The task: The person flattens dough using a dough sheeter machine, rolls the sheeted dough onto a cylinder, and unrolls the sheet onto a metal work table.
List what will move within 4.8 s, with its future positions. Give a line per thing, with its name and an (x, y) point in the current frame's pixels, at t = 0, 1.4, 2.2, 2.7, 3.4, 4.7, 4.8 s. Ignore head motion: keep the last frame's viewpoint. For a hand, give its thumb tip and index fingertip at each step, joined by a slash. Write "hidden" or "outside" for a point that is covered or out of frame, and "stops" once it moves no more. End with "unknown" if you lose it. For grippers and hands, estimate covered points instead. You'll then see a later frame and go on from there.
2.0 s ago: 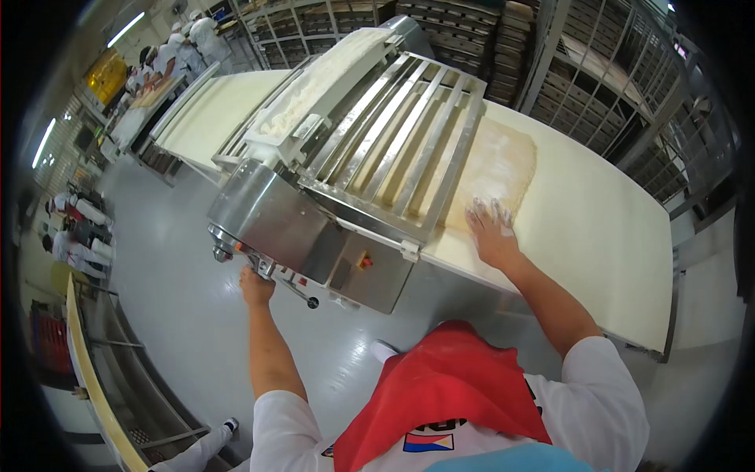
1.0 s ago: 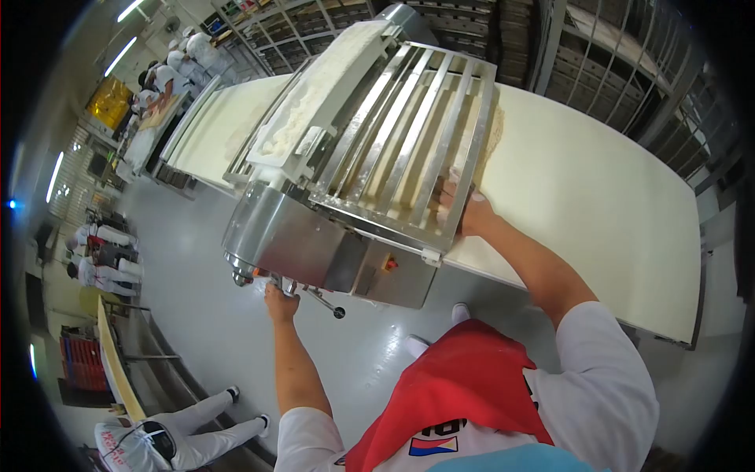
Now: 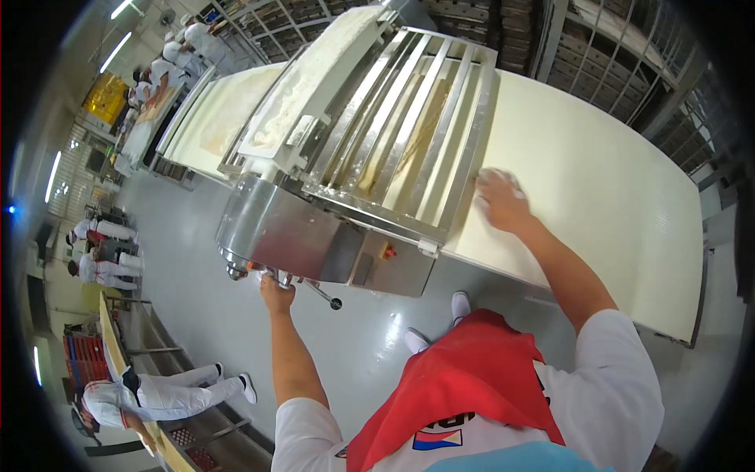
sheet of pale dough: (236, 116) (236, 116) (236, 116) (236, 116) (236, 116) (421, 141) (430, 145)
chrome thickness adjustment handle: (282, 281) (261, 271) (277, 279) (275, 273) (281, 280) stops
lever with black ball knob: (335, 303) (329, 299) (357, 300) stops
left hand: (290, 279)/(273, 271) (268, 262)/(264, 263) (286, 276)/(285, 278) (287, 276)/(281, 277) (287, 275)/(277, 273) (328, 327)/(315, 328) (346, 341)/(339, 342)
right hand: (481, 200)/(479, 180) (337, 315)/(326, 300) (361, 315)/(354, 306) (435, 302)/(427, 287) (493, 260)/(473, 249) (457, 169)/(446, 154) (436, 157)/(426, 139)

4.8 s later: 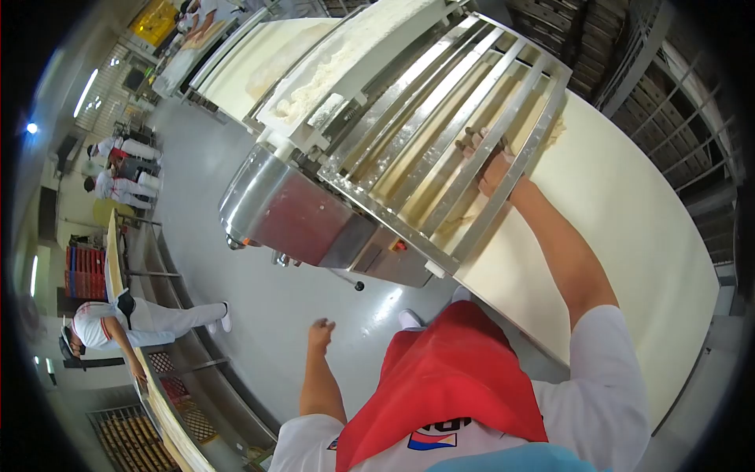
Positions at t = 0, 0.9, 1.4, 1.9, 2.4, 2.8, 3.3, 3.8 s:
sheet of pale dough: (472, 151) (543, 209) (576, 226) (591, 243) (604, 250) (618, 251) (639, 286) (626, 271)
left hand: (334, 323)/(327, 320) (347, 362)/(348, 355) (348, 336)/(352, 335) (344, 278)/(349, 279) (343, 274)/(348, 277) (390, 302)/(398, 296) (528, 251)/(530, 252) (549, 261)/(548, 257)
right hand: (474, 172)/(469, 148) (582, 276)/(585, 244) (629, 299)/(636, 275) (654, 312)/(665, 292) (623, 327)/(637, 304) (619, 376)/(613, 368) (629, 361)/(627, 342) (601, 310)/(593, 303)

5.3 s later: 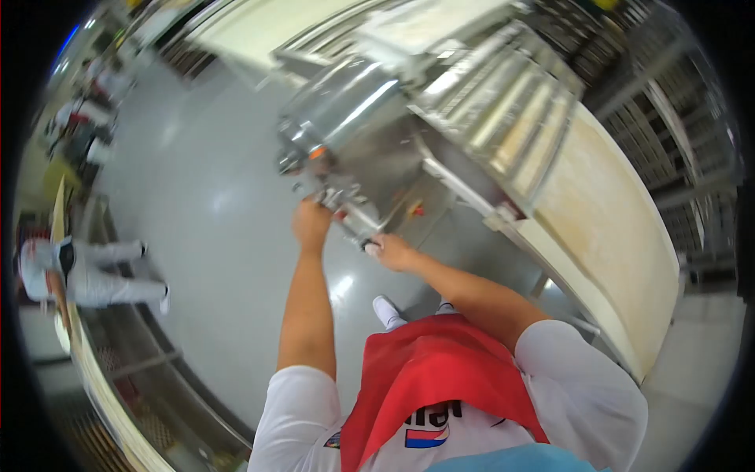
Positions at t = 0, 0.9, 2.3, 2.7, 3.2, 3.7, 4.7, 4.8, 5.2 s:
sheet of pale dough: (599, 218) (579, 210) (573, 195) (565, 188) (560, 168) (524, 137) (274, 18) stops
right hand: (376, 245)/(380, 240) (649, 296)/(654, 289) (635, 236)/(635, 229) (625, 216)/(624, 210) (603, 190)/(601, 182) (566, 157)/(569, 153) (467, 268)/(460, 259) (428, 267)/(419, 256) (367, 259)/(355, 241)

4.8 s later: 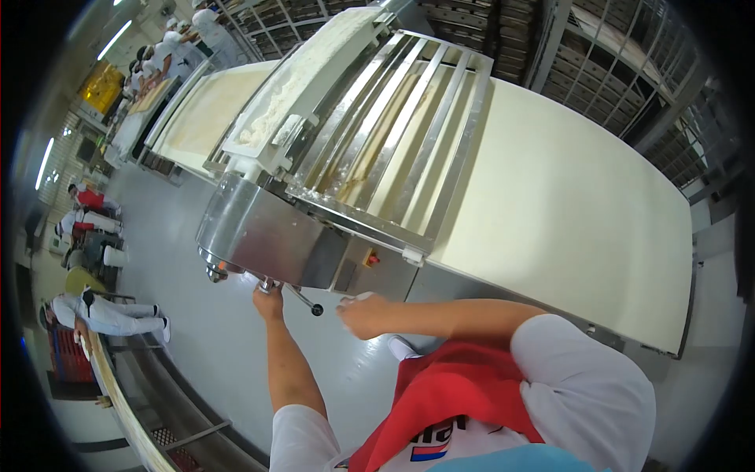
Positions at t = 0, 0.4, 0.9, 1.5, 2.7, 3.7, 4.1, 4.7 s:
sheet of pale dough: (215, 112) (215, 112) (215, 112) (215, 112) (215, 112) (458, 150) (484, 170) (510, 188)
lever with black ball knob: (316, 309) (312, 304) (335, 311) (342, 307) stops
left hand: (278, 284)/(269, 280) (277, 283)/(269, 283) (272, 287)/(269, 285) (286, 290)/(281, 293) (291, 287)/(281, 285) (292, 294)/(282, 292) (291, 296)/(284, 298) (287, 297)/(279, 304)
right hand: (352, 324)/(345, 315) (317, 323)/(306, 309) (338, 325)/(328, 316) (363, 324)/(352, 307) (467, 238)/(455, 225) (488, 187)/(483, 163) (487, 181)/(489, 155) (566, 218)/(565, 191)

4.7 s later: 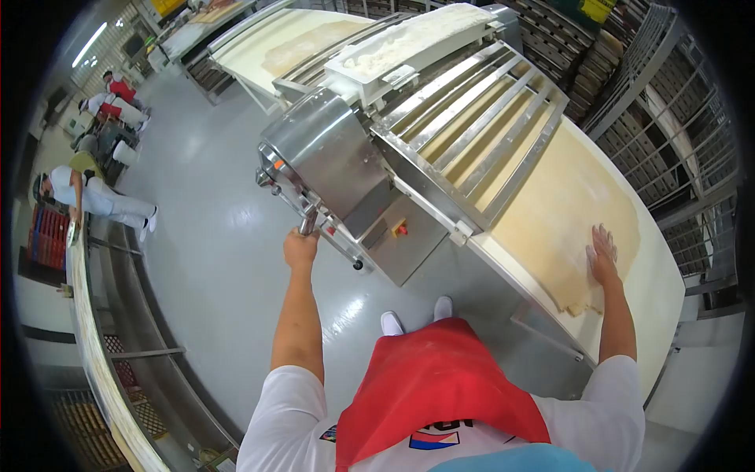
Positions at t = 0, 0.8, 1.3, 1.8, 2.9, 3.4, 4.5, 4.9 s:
sheet of pale dough: (554, 206) (559, 235) (563, 238) hidden (583, 239) (594, 261) stops
lever with black ball knob: (357, 264) (357, 264) (357, 264) (357, 264) (357, 264) (357, 264) (341, 254) (343, 254)
left hand: (318, 232)/(306, 237) (321, 234)/(304, 227) (321, 234)/(304, 226) (316, 237)/(305, 224) (324, 234)/(307, 226) (320, 226)/(306, 227) (322, 232)/(313, 228) (320, 264)/(325, 267)
right hand: (589, 250)/(595, 228) (588, 222)/(595, 206) (617, 249)/(623, 237) unknown

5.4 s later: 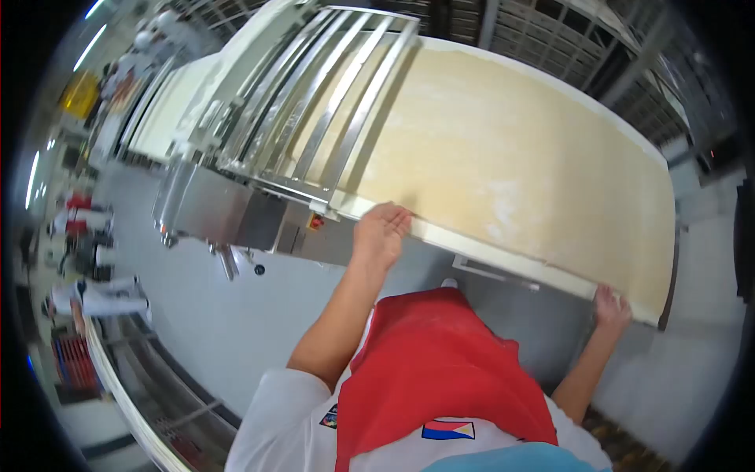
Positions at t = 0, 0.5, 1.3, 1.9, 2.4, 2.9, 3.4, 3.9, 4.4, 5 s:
sheet of pale dough: (519, 171) (525, 166) (514, 159) (556, 185) (527, 162) (495, 152) (481, 134) (446, 133) (416, 131) (384, 119)
left hand: (386, 203)/(394, 205) (401, 187)/(411, 185) (447, 189)/(457, 186) (421, 176)/(437, 173) (423, 183)/(437, 180) (464, 195)/(474, 193) (486, 201)/(497, 201) (483, 195)/(484, 194) (447, 175)/(444, 176) (388, 174)/(379, 175)
right hand: (623, 298)/(615, 285) (638, 280)/(633, 271) (642, 281)/(639, 273) (655, 292)/(654, 279) (660, 244)/(652, 240) (618, 202)/(622, 201) (592, 173)/(594, 174) (553, 144)/(556, 145) (505, 116)/(516, 114) (462, 95)/(471, 89)

